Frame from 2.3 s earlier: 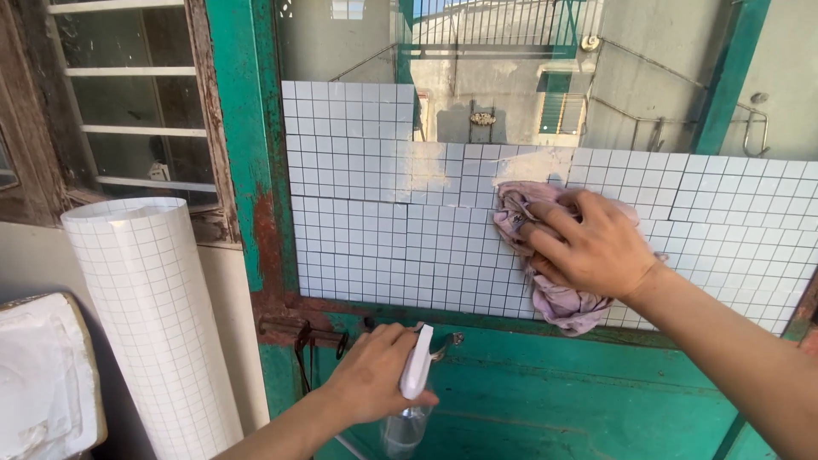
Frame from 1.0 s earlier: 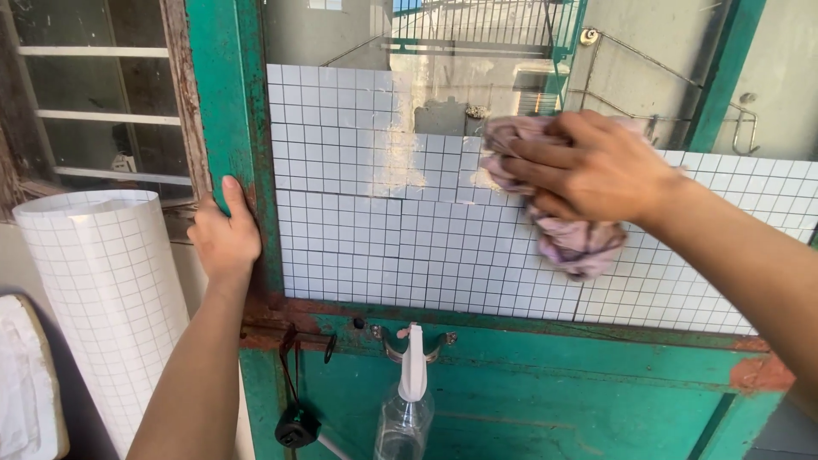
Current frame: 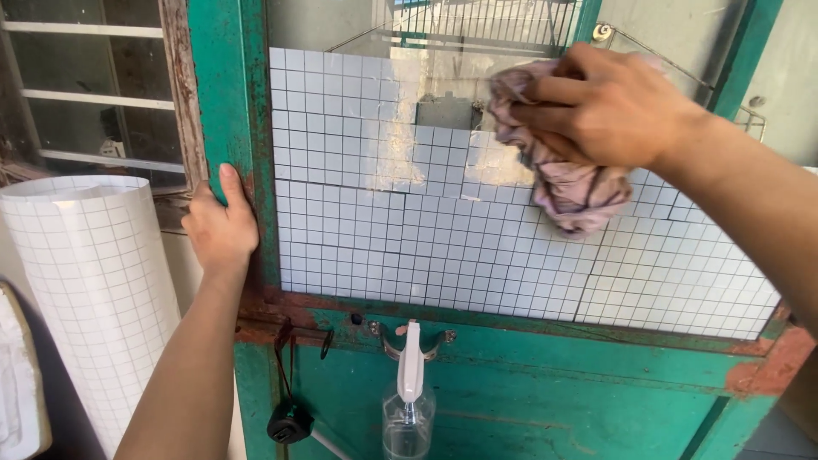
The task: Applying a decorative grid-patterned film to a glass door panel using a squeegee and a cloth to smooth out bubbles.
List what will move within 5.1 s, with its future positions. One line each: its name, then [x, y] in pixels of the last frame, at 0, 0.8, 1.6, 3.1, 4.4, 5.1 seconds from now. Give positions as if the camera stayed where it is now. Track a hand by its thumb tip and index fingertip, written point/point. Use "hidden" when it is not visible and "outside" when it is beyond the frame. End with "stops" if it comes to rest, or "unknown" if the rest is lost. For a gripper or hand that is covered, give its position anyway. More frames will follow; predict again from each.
pink cloth: [562, 160] [557, 143] [657, 161] outside [505, 207] [525, 191]
right hand: [538, 137]/[520, 114] [526, 94]/[512, 83] [646, 136]/[619, 110] outside [500, 141]/[511, 106] [498, 143]/[530, 115]

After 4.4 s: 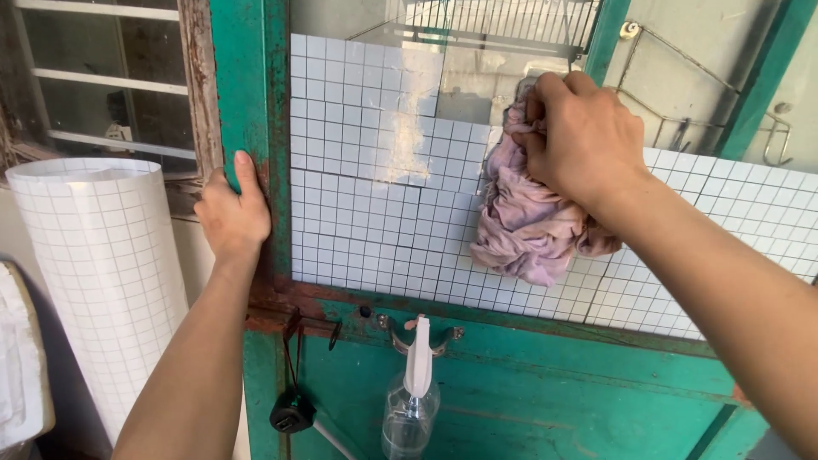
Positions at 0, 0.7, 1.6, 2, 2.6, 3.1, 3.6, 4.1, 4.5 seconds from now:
pink cloth: [530, 204] [552, 190] [629, 193] [565, 188] [553, 189] [539, 179] [551, 285] [571, 292] [531, 308]
right hand: [529, 137]/[543, 102] [526, 140]/[562, 112] [580, 149]/[552, 90] [517, 137]/[552, 89] [504, 135]/[538, 81] [483, 126]/[541, 80] [535, 125]/[539, 102] [492, 129]/[511, 103] [478, 131]/[508, 114]

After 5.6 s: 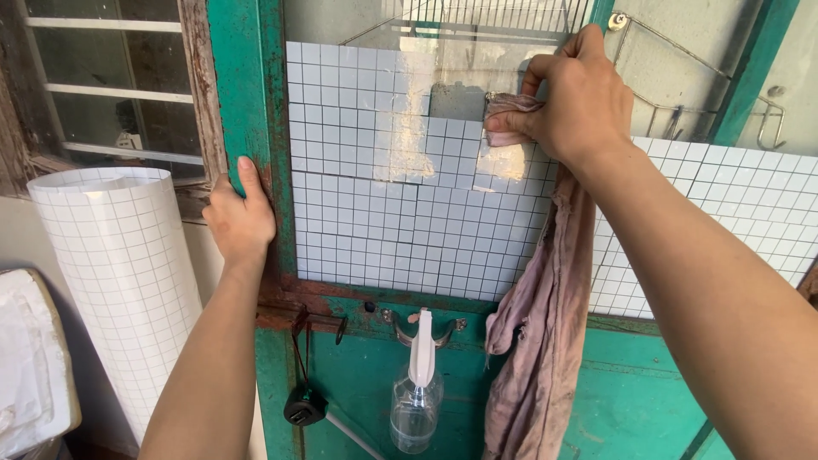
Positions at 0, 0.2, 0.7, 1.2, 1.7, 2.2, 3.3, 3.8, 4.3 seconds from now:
pink cloth: [547, 300] [538, 303] [556, 296] [571, 299] [532, 298] [526, 298] [731, 322] outside hidden
left hand: [241, 160]/[248, 196] [240, 159]/[246, 193] [241, 160]/[248, 196] [241, 160]/[245, 192] [240, 159]/[246, 194] [242, 159]/[245, 193] [245, 160]/[234, 181] [241, 163]/[244, 194] [248, 159]/[253, 198]
right hand: [487, 126]/[533, 95] [482, 125]/[530, 96] [511, 136]/[543, 100] [505, 135]/[539, 93] [468, 124]/[536, 92] [454, 118]/[541, 72] [691, 123]/[787, 93] outside unknown

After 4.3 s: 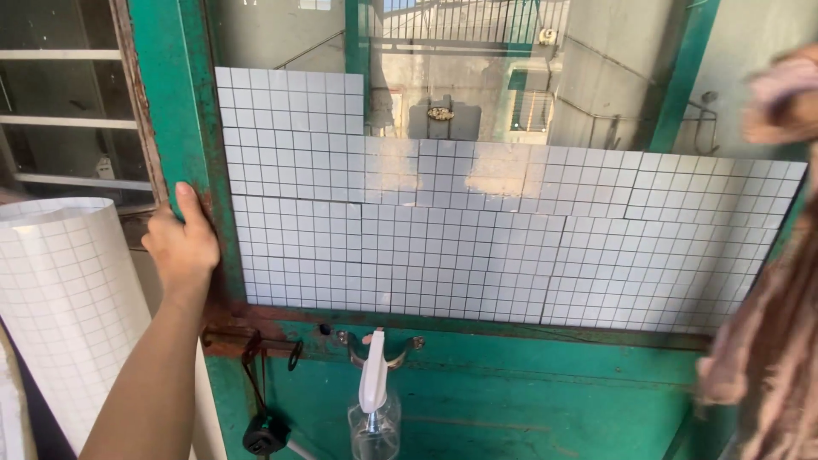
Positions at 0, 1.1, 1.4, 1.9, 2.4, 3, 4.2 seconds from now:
pink cloth: hidden [522, 321] [528, 306] [476, 310] [499, 313] [506, 312] [562, 288]

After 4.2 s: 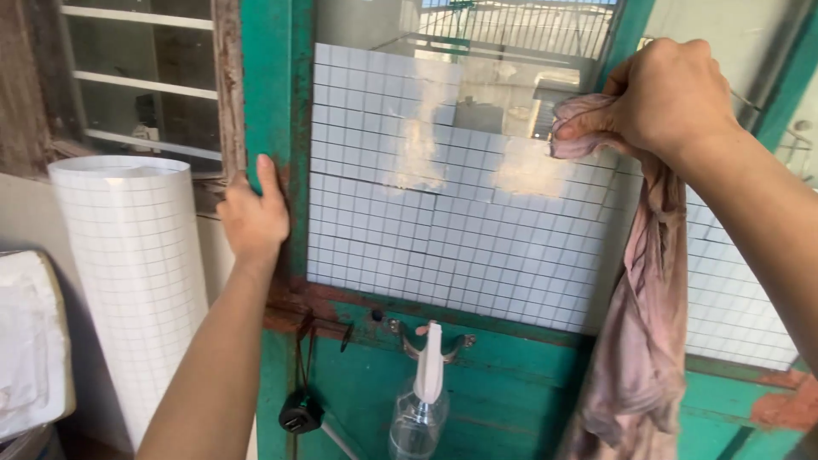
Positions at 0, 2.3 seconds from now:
pink cloth: [642, 300] outside
left hand: [262, 158]/[258, 188] outside/[660, 453]
right hand: [553, 139]/[612, 116] [771, 252]/[771, 237]

